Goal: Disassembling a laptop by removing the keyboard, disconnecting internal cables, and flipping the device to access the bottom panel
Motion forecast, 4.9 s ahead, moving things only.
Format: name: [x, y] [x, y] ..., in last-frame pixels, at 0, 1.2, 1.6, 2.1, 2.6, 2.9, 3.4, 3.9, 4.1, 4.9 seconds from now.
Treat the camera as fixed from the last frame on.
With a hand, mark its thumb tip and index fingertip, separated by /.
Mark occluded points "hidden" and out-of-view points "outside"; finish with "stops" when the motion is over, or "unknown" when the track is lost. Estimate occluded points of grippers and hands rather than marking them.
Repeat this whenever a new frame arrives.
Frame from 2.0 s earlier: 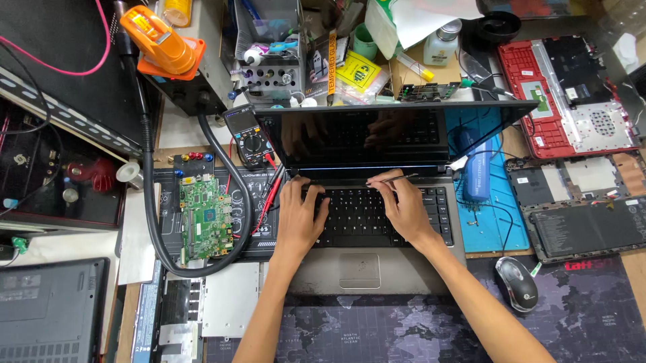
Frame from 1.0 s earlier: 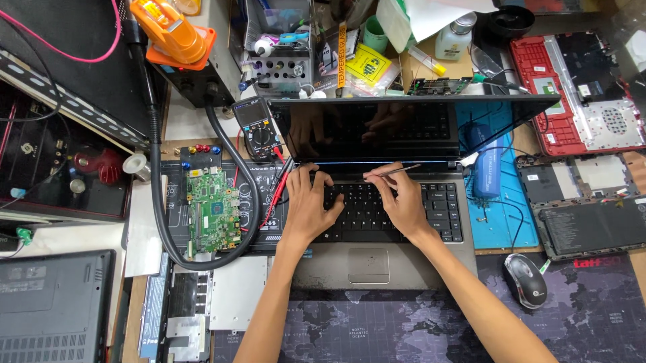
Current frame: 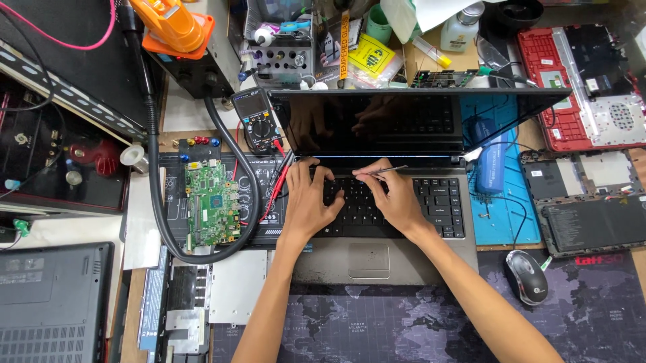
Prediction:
thin metal pry tool: [383, 171] [348, 217] [372, 158] [379, 149] [401, 170] [455, 148] [421, 152] [415, 116] [414, 99] [397, 182]
black laptop lid with screen: [397, 123] [397, 123] [397, 123] [397, 123] [397, 123] [397, 123] [399, 122] [395, 111] [392, 105] [393, 106]
left hand: [339, 194]/[328, 182] [324, 190]/[328, 183] [325, 190]/[328, 184] [326, 189]/[329, 182] [336, 189]/[342, 180] [338, 190]/[342, 179] [361, 194]/[346, 176] [362, 199]/[346, 176] [362, 200]/[346, 177] [379, 200]/[372, 179]
right hand: [361, 175]/[361, 171] [348, 200]/[344, 201] [355, 169]/[354, 166] [358, 164]/[360, 161] [376, 169]/[373, 170] [439, 145]/[428, 149] [418, 149]/[418, 153] [410, 120]/[413, 125] [408, 107]/[408, 112] [415, 186]/[410, 184]

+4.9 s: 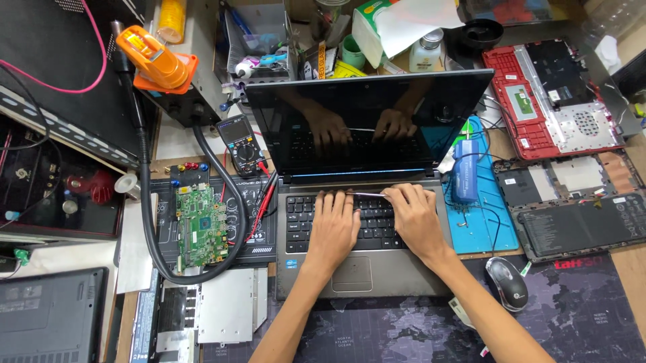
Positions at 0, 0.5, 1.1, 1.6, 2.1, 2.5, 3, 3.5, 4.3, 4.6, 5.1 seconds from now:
thin metal pry tool: [372, 195] [374, 196] [367, 188] [368, 186] [352, 199] [347, 202] [337, 201] [277, 191] [264, 210] [270, 225] [274, 234]
left hand: [358, 212]/[351, 193] [354, 207]/[350, 196] [353, 207]/[349, 194] [356, 205]/[350, 194] [356, 204]/[355, 176] [344, 203]/[350, 174] [335, 199]/[340, 169] [254, 189]/[278, 173] [278, 199]/[288, 202] [281, 210]/[292, 213] [282, 215]/[293, 215]
right hand: [390, 198]/[385, 195] [387, 201]/[384, 199] [382, 191]/[380, 191] [382, 191]/[379, 190] [370, 197]/[360, 187] [385, 183]/[373, 177] [373, 194]/[369, 193] [354, 195]/[358, 193] [347, 198]/[354, 194] stops

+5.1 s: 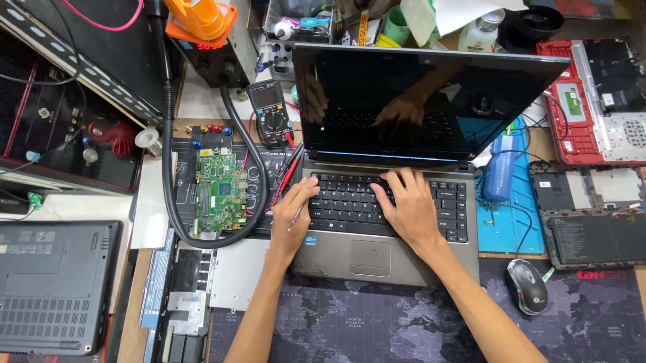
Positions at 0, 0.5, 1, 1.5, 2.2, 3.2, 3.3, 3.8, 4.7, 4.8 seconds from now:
thin metal pry tool: [300, 210] [296, 206] [301, 228] [305, 168] [301, 151] [294, 168] [296, 167] [302, 161] stops
left hand: [309, 191]/[321, 193] [308, 189]/[319, 191] [308, 202]/[322, 193] [317, 171]/[321, 175] [309, 158]/[311, 157] [304, 169]/[303, 170] [308, 169]/[308, 172] [312, 172]/[311, 174] stops

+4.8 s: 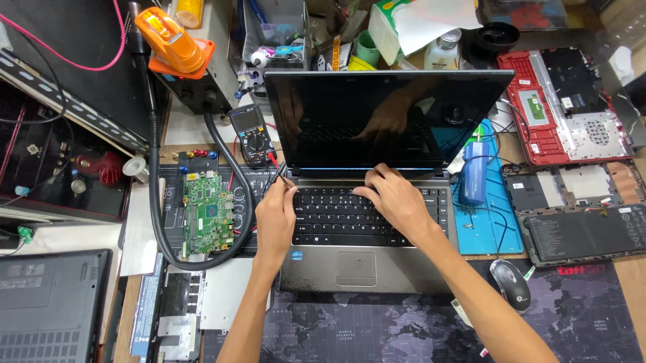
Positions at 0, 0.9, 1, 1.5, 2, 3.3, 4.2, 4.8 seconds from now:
thin metal pry tool: [285, 176] [334, 181] [340, 183] [342, 179] [339, 179] [335, 172] [364, 209] [383, 230]
laptop keyboard: [368, 216] [368, 216] [368, 216] [368, 216] [367, 214] [369, 211] [375, 264] [375, 266]
left hand: [293, 187]/[294, 189] [316, 200]/[321, 199] [321, 201]/[326, 202] [322, 198]/[325, 200] [321, 197]/[324, 198] [317, 193]/[319, 194] [341, 231]/[343, 238] [366, 245]/[370, 244]
right hand: [354, 190]/[371, 192] [361, 191]/[369, 191] [361, 190]/[368, 190] [360, 191]/[365, 189] [360, 187]/[361, 183] [356, 195]/[363, 185] [373, 298]/[367, 292] [387, 259]/[385, 240]

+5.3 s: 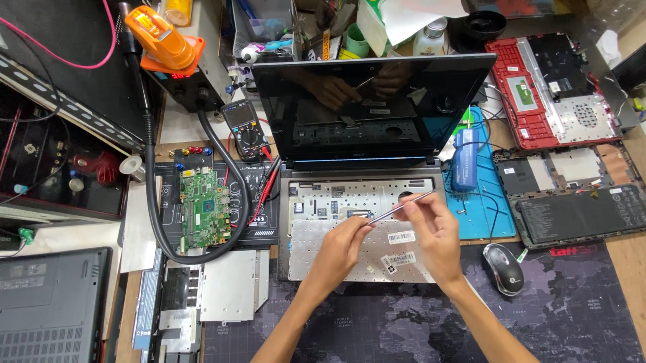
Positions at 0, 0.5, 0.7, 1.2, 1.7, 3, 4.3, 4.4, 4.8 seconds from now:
thin metal pry tool: [400, 207] [429, 193] [450, 161] [398, 175] [370, 213] [360, 217] [359, 215] [360, 214] [362, 210]
left hand: [369, 227]/[376, 229] [372, 224]/[372, 227] [373, 228]/[371, 223] [380, 246]/[377, 227] [378, 252]/[370, 223] [375, 255]/[368, 230] stops
right hand: [407, 205]/[401, 200] [440, 185]/[432, 183] [448, 173]/[437, 167] [405, 185]/[393, 179] [376, 221]/[376, 217] [376, 218]/[373, 222] [377, 213]/[375, 219] [377, 214]/[375, 220] [362, 208]/[373, 207]

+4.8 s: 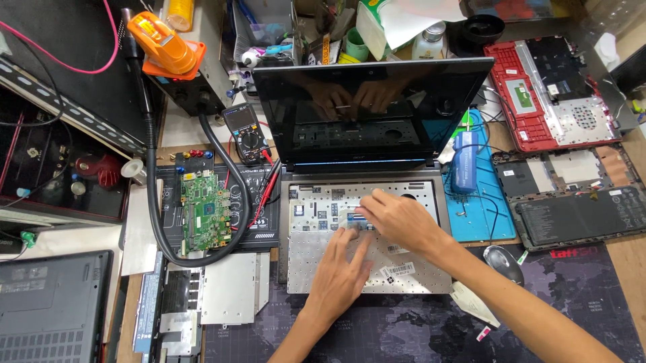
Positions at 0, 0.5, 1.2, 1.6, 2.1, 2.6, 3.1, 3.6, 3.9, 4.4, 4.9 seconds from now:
thin metal pry tool: [359, 214] [404, 108] [405, 141] [425, 239] [400, 202] [367, 156] [376, 153] [370, 162] [369, 161] [366, 160] [349, 157]
black laptop lid with screen: [366, 114] [367, 116] [374, 140] [373, 189] [370, 188] stops
left hand: [371, 261]/[369, 233] [381, 305]/[376, 237] [381, 296]/[372, 234] [379, 293]/[370, 231] [364, 264]/[353, 218] [356, 245]/[339, 214] [355, 242]/[342, 212] [355, 241]/[342, 213] [354, 239]/[341, 213] [345, 231]/[337, 217] [337, 224]/[334, 220]
right hand: [359, 212]/[370, 210] [408, 116]/[415, 76] [409, 152]/[421, 120] [423, 245]/[425, 209] [414, 215]/[402, 201] [380, 169]/[368, 156] [379, 159]/[378, 151] [377, 162]/[379, 157] [377, 163]/[382, 157] [380, 155]/[382, 157] [357, 148]/[362, 154]

